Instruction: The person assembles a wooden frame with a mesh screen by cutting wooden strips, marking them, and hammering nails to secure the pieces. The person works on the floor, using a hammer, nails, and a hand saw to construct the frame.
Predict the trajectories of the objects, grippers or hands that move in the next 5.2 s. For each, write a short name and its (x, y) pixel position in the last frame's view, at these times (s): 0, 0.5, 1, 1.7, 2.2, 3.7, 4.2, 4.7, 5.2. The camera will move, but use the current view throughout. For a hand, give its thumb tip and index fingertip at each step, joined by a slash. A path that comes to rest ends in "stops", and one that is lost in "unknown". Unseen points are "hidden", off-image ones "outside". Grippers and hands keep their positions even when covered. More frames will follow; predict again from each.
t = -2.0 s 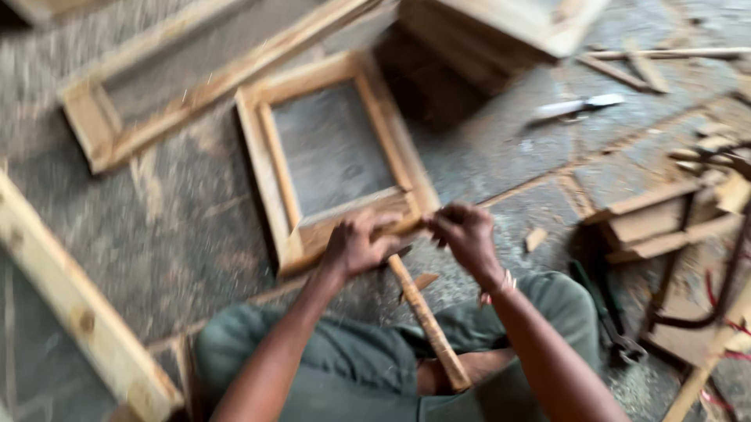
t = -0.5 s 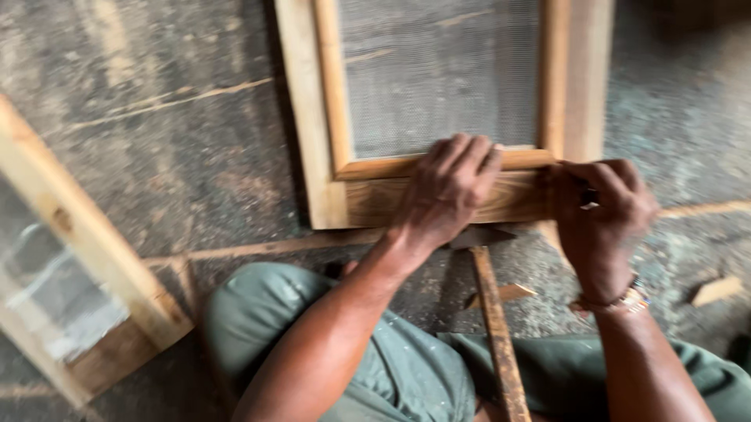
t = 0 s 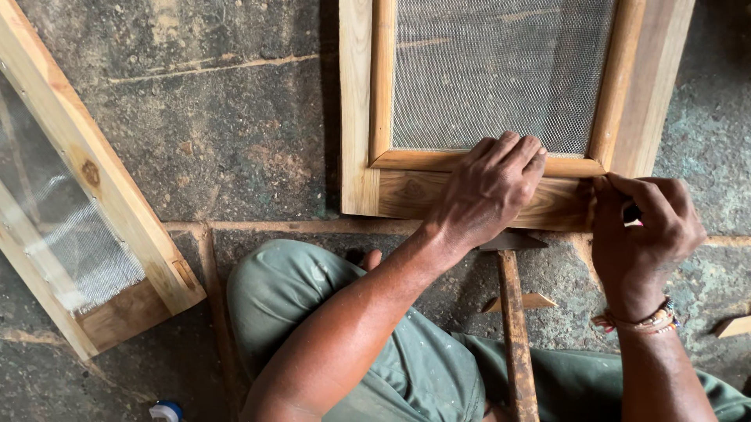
mitred wooden beading strip: (483, 163) (485, 162) (481, 167) (473, 168) (474, 167) (494, 165) (493, 167) (475, 167) (465, 165)
wooden-handled hammer: (516, 328) (516, 328) (516, 328) (516, 328) (516, 328) (516, 328) (516, 328) (599, 345) (602, 257)
left hand: (528, 168)/(536, 150) (517, 160)/(537, 155) (487, 172)/(516, 158) (513, 175)/(528, 153) (506, 181)/(525, 155) (531, 195)/(543, 153) (531, 174)/(547, 153) (521, 172)/(523, 161) (502, 167)/(516, 162)
right hand: (605, 185)/(611, 186) (560, 190)/(562, 174) (530, 211)/(545, 176) (564, 199)/(578, 176) (593, 180)/(604, 175) (582, 194)/(584, 182) (559, 253)/(575, 239) (570, 354)/(612, 313) (579, 281)/(611, 240)

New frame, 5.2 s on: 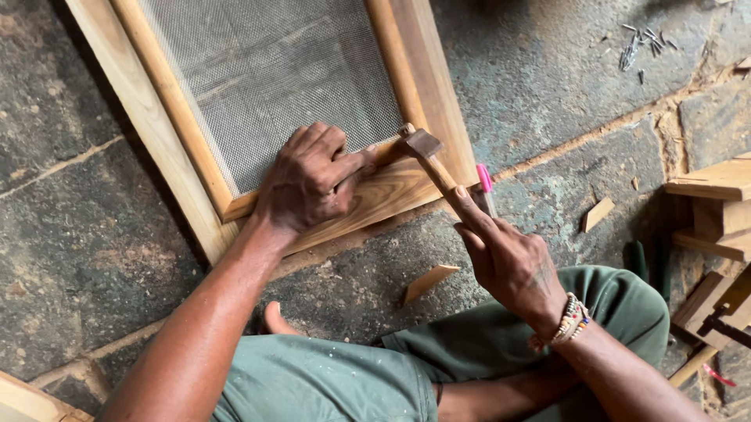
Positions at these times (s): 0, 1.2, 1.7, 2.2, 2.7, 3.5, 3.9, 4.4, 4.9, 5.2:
mitred wooden beading strip: (323, 178) (334, 180) (331, 175) (331, 173) (332, 173) (340, 176) (340, 176) (336, 178) (340, 167) (340, 172)
wooden-handled hammer: (469, 209) hidden (515, 204) (516, 164) stops
left hand: (357, 166)/(366, 157) (348, 195)/(351, 174) (354, 178)/(358, 162) (364, 175)/(365, 154) (363, 174)/(370, 149) (360, 192)/(361, 169) (361, 192)/(363, 166) (356, 196)/(358, 172) (358, 179)/(356, 152) (360, 169)/(353, 151)

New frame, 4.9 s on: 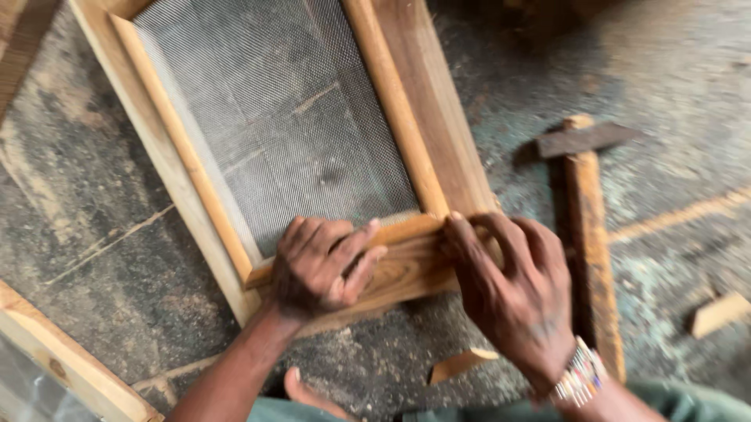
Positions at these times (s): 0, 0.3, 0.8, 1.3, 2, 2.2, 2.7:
mitred wooden beading strip: (350, 249) (348, 255) (381, 315) (359, 343) hidden hidden hidden
flat brown wooden block: hidden hidden outside outside outside outside (497, 381)
left hand: (377, 251)/(372, 226) (378, 242)/(367, 227) (392, 311)/(397, 306) (392, 330)/(394, 316) unknown
right hand: (461, 256)/(451, 216) (461, 247)/(458, 229) (557, 319)/(572, 300) outside outside outside (461, 391)/(503, 353)

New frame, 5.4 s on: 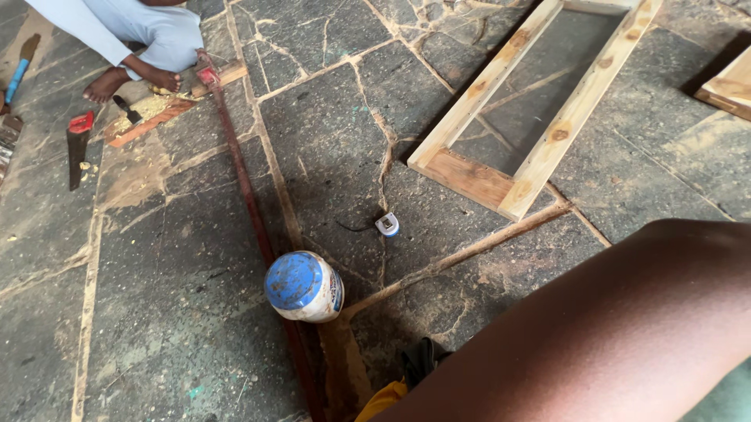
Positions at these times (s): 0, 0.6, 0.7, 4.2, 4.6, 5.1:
pale pointed wooden cone: hidden hidden hidden (507, 145) outside outside
left hand: (669, 375)/(669, 355) (653, 378)/(656, 358) (654, 384)/(658, 364) (499, 157)/(507, 149) outside outside

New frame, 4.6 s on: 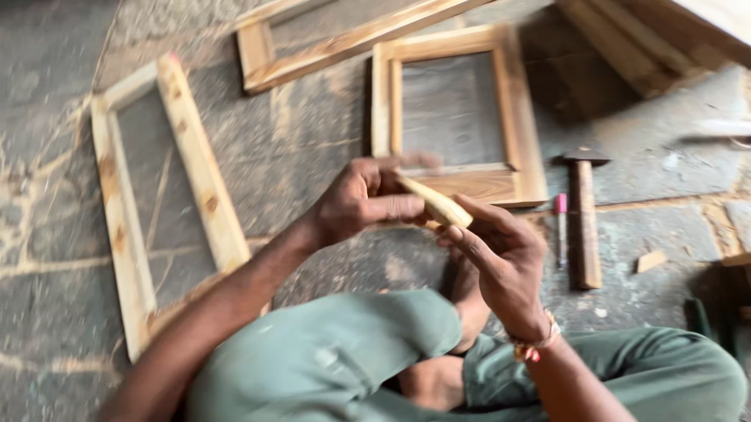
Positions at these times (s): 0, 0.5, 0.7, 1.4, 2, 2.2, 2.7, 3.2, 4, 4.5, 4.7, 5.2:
pale pointed wooden cone: (437, 202) (550, 176) (560, 170) (558, 183) (552, 192) (552, 192) (547, 191) (541, 191) (537, 191) (535, 192) (538, 193) (549, 188)
left hand: (415, 203)/(431, 176) (532, 157)/(547, 155) (537, 150)/(550, 146) (537, 137)/(549, 144) (526, 147)/(539, 155) (526, 147)/(539, 155) (521, 145)/(535, 154) (521, 142)/(535, 150) (516, 143)/(531, 151) (510, 145)/(527, 151) (515, 144)/(528, 152) (504, 136)/(530, 149)
right hand: (455, 233)/(461, 195) (544, 212)/(585, 187) (555, 208)/(586, 184) (553, 221)/(597, 197) (547, 230)/(646, 207) (546, 230)/(647, 208) (540, 232)/(636, 209) (533, 235)/(628, 216) (531, 236)/(627, 219) (535, 238)/(630, 225) (533, 237)/(628, 220) (544, 229)/(613, 215)

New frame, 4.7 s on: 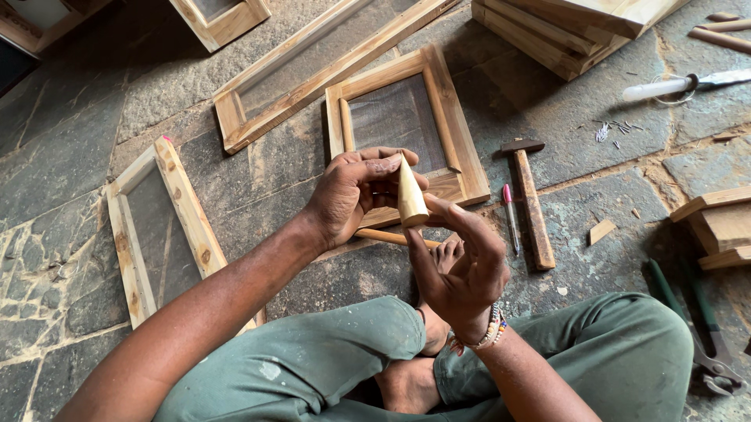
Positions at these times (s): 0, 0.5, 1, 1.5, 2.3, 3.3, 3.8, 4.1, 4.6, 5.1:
pale pointed wooden cone: (411, 195) (421, 189) (427, 187) (434, 185) (417, 193) (414, 193) (476, 163) (477, 164) (472, 183) (467, 191)
left hand: (392, 158)/(414, 161) (383, 153)/(414, 158) (383, 155)/(417, 155) (393, 156)/(419, 155) (392, 151)/(410, 160) (398, 149)/(407, 168) (439, 205)/(472, 171) (445, 221)/(477, 181) (448, 227)/(443, 137) (441, 215)/(420, 124)
right hand: (407, 232)/(457, 205) (417, 224)/(453, 203) (423, 221)/(459, 204) (432, 218)/(467, 201) (399, 232)/(455, 205) (405, 227)/(440, 202) (473, 199)/(502, 185) (478, 200)/(506, 189) (467, 215)/(501, 202) (442, 223)/(493, 221)

